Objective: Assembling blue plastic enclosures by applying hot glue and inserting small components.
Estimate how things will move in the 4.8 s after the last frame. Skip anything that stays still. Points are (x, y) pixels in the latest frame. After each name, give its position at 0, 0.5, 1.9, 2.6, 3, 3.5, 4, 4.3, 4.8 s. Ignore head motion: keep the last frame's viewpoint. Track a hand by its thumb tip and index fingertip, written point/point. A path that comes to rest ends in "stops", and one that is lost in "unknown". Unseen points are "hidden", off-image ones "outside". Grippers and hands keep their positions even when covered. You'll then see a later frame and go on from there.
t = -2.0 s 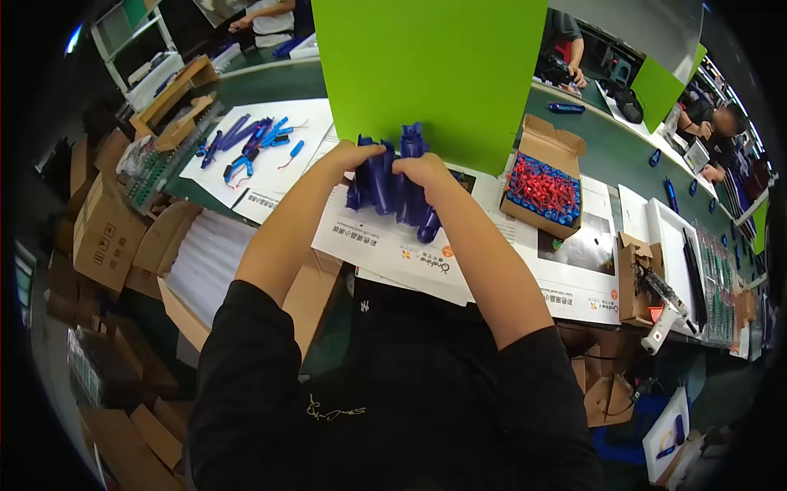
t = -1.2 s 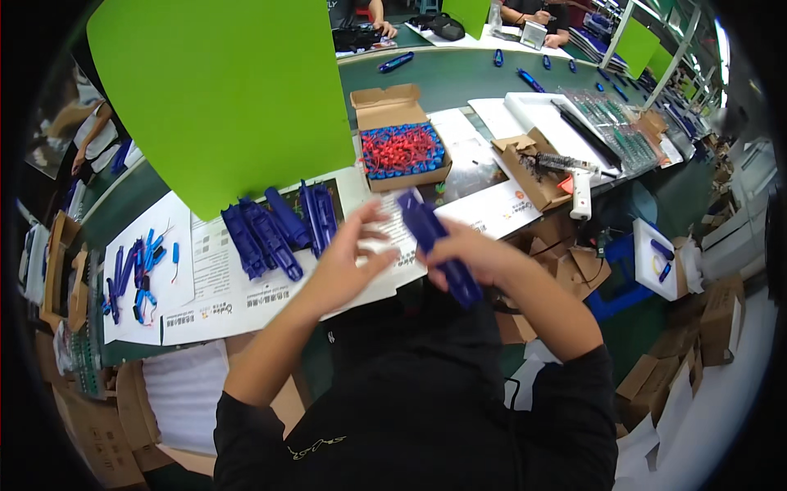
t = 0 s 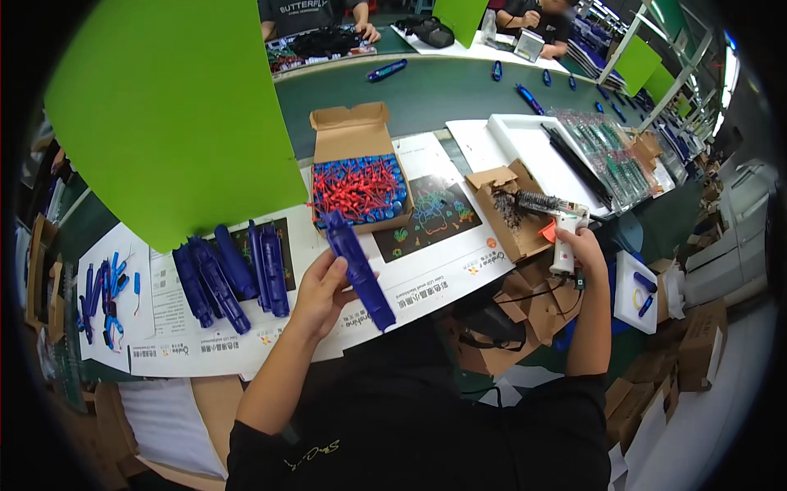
blue plastic enclosure shell: (359, 271) (341, 281) (332, 271) (334, 283) (337, 282) (336, 282) (339, 284) stops
white hot glue gun: (559, 218) (599, 194) (629, 230) (392, 241) (387, 242) (387, 275) (387, 249) (385, 238) (366, 229)
left hand: (344, 258)/(355, 247) (327, 267)/(340, 260) (308, 251)/(338, 247) (312, 270)/(345, 272) (316, 269)/(350, 272) (314, 267)/(345, 269) (318, 269)/(346, 275) (322, 268)/(352, 271) (324, 268)/(352, 272)
right hand: (558, 230)/(562, 235) (594, 221)/(593, 213) (652, 246)/(648, 222) (440, 303)/(415, 271) (427, 300)/(407, 277) (433, 320)/(415, 316) (433, 303)/(422, 291) (434, 292)/(422, 274) (429, 275)/(409, 265)

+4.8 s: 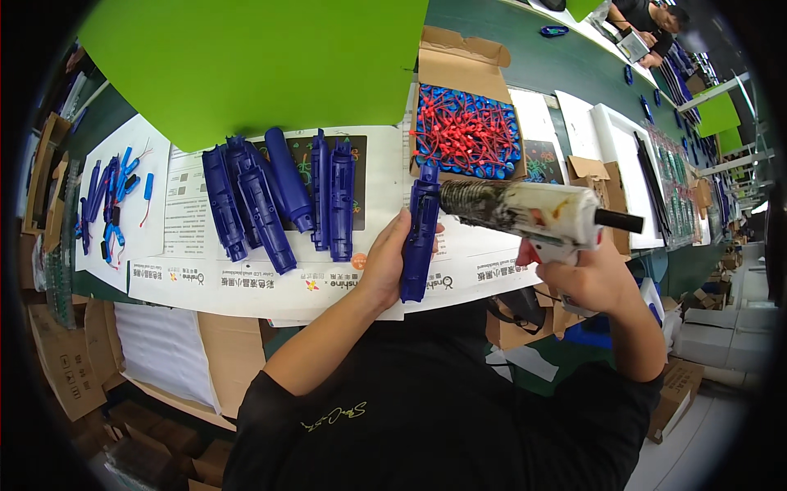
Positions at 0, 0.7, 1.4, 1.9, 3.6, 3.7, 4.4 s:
blue plastic enclosure shell: (421, 233) (330, 243) (385, 240) (365, 251) (444, 263) (445, 263) (488, 247)
white hot glue gun: (541, 215) (690, 245) (635, 237) stops
small blue battery with red wire: hidden hidden hidden (543, 176) (445, 260) (445, 260) (472, 262)
left hand: (404, 212)/(433, 223) (297, 230)/(337, 199) (352, 222)/(397, 235) (333, 222)/(384, 217) (415, 233)/(450, 251) (416, 233)/(450, 251) (482, 281)/(471, 220)
right hand: (549, 271)/(531, 252) (690, 267)/(681, 243) (616, 213)/(618, 211) (544, 196)/(549, 174) (450, 256)/(457, 240) (448, 256)/(456, 240) (488, 265)/(486, 227)

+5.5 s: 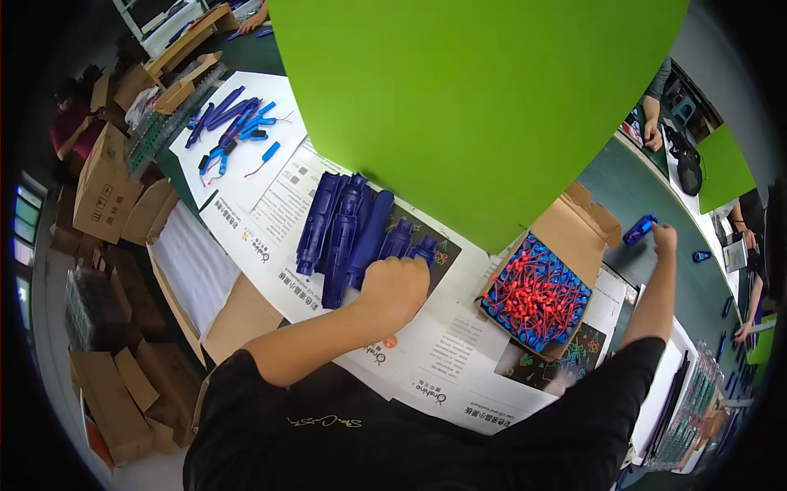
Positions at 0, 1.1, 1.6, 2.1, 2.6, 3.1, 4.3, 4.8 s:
blue plastic enclosure shell: (639, 230) (616, 277) stops
blue plastic enclosure shell: (416, 264) (434, 348) (421, 345) (425, 349) (429, 353) (430, 351) (434, 354) (436, 355)
white hot glue gun: hidden hidden (646, 435) (544, 423) (526, 398) (511, 414) (527, 399) (533, 391)
left hand: (424, 292)/(406, 277) (453, 352)/(452, 325) (422, 310)/(455, 324) (426, 314)/(451, 328) (429, 315)/(444, 346) (430, 313)/(453, 330) (434, 320)/(455, 337) (432, 321)/(448, 333)
right hand: (653, 220)/(661, 223) (573, 402)/(588, 378) (610, 463)/(630, 443) (506, 478)/(513, 435) (488, 449)/(491, 422) (480, 464)/(484, 433) (496, 456)/(505, 417) (504, 452)/(513, 406)

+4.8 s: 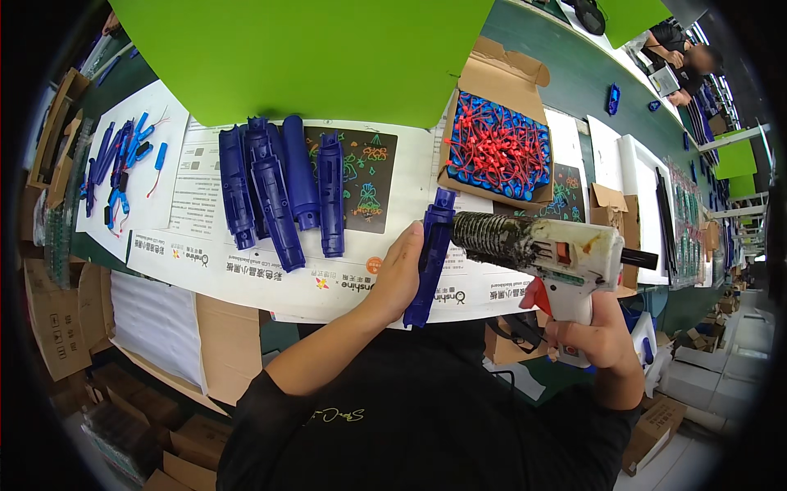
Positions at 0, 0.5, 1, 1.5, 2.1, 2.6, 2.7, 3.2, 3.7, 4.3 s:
blue plastic enclosure shell: (430, 258) (427, 258) (427, 256) (427, 256) (425, 254) (427, 257) (428, 257) (422, 255) (423, 254) (384, 253)
white hot glue gun: (556, 252) (549, 247) (544, 238) (551, 240) (598, 261) (570, 238) (564, 237) (541, 255) (739, 289) (718, 297)
left hand: (410, 223)/(432, 229) (412, 220)/(440, 232) (409, 218)/(440, 233) (410, 217)/(438, 235) (405, 218)/(436, 238) (409, 217)/(439, 238) (410, 218)/(438, 236) (403, 215)/(433, 237) (402, 215)/(435, 238) (350, 213)/(398, 233)
right hand: (558, 331)/(542, 277) (553, 329)/(535, 278) (554, 324)/(533, 281) (556, 327)/(539, 283) (594, 351)/(576, 288) (574, 326)/(559, 274) (565, 324)/(547, 275) (547, 334)/(524, 294) (710, 389)/(732, 299) (714, 319)/(705, 310)

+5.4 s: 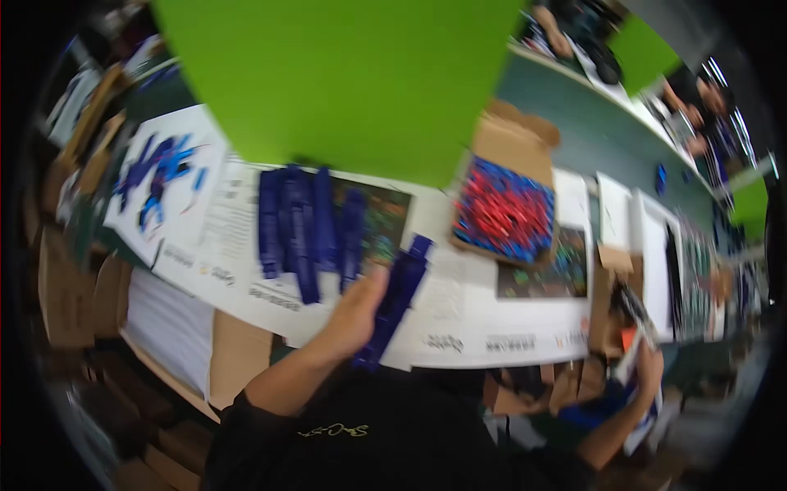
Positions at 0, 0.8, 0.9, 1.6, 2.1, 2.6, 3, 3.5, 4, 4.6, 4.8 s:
blue plastic enclosure shell: (396, 302) (224, 279) (273, 265) (425, 310) (455, 302) (458, 310) (465, 314) (467, 314) (471, 317) (518, 298) (557, 249)
small blue battery with red wire: hidden hidden hidden (568, 244) (492, 300) (494, 321) (478, 308) (472, 310) (473, 309) (512, 313) (564, 268)
left hand: (376, 268)/(407, 288) (206, 248)/(250, 233) (266, 242)/(314, 232) (423, 270)/(454, 287) (486, 298)/(480, 280) (478, 287)/(482, 293) (460, 274)/(483, 297) (461, 276)/(484, 297) (484, 301)/(493, 289) (516, 334)/(502, 251) (483, 321)/(480, 228)
right hand: (645, 338)/(648, 358) (682, 289)/(674, 293) (610, 270)/(610, 262) (576, 252)/(580, 240) (508, 320)/(508, 302) (504, 320)/(507, 301) (488, 307)/(496, 295) (480, 310)/(489, 297) (481, 307)/(488, 292) (509, 319)/(511, 279) (589, 251)/(577, 223)

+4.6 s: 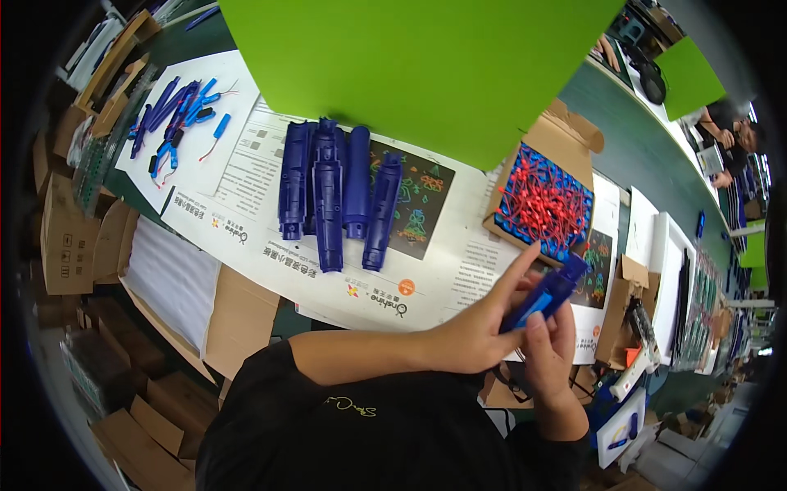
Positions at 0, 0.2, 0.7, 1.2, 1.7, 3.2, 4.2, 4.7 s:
blue plastic enclosure shell: (545, 296) (598, 253) (608, 142) (644, 170) stops
blue plastic enclosure shell: (382, 211) (382, 211) (414, 197) (416, 241) (454, 270) stops
white hot glue gun: (643, 350) (643, 350) (643, 350) (643, 350) (651, 339) (571, 300) (555, 321) (573, 292)
small blue battery with red wire: (534, 309) (595, 272) (608, 143) (632, 156) (632, 156) hidden hidden hidden
left hand: (539, 333)/(534, 244) (509, 317)/(519, 219) (423, 224)/(406, 216) (443, 264)/(429, 223) (442, 252)/(463, 260) (445, 257)/(465, 269) stops
right hand: (533, 316)/(538, 274) (620, 257)/(611, 226) (609, 126)/(617, 132) (687, 350)/(680, 361) (627, 373)/(640, 355) (544, 356)/(537, 327) (540, 378)/(533, 355) (550, 349)/(544, 324)

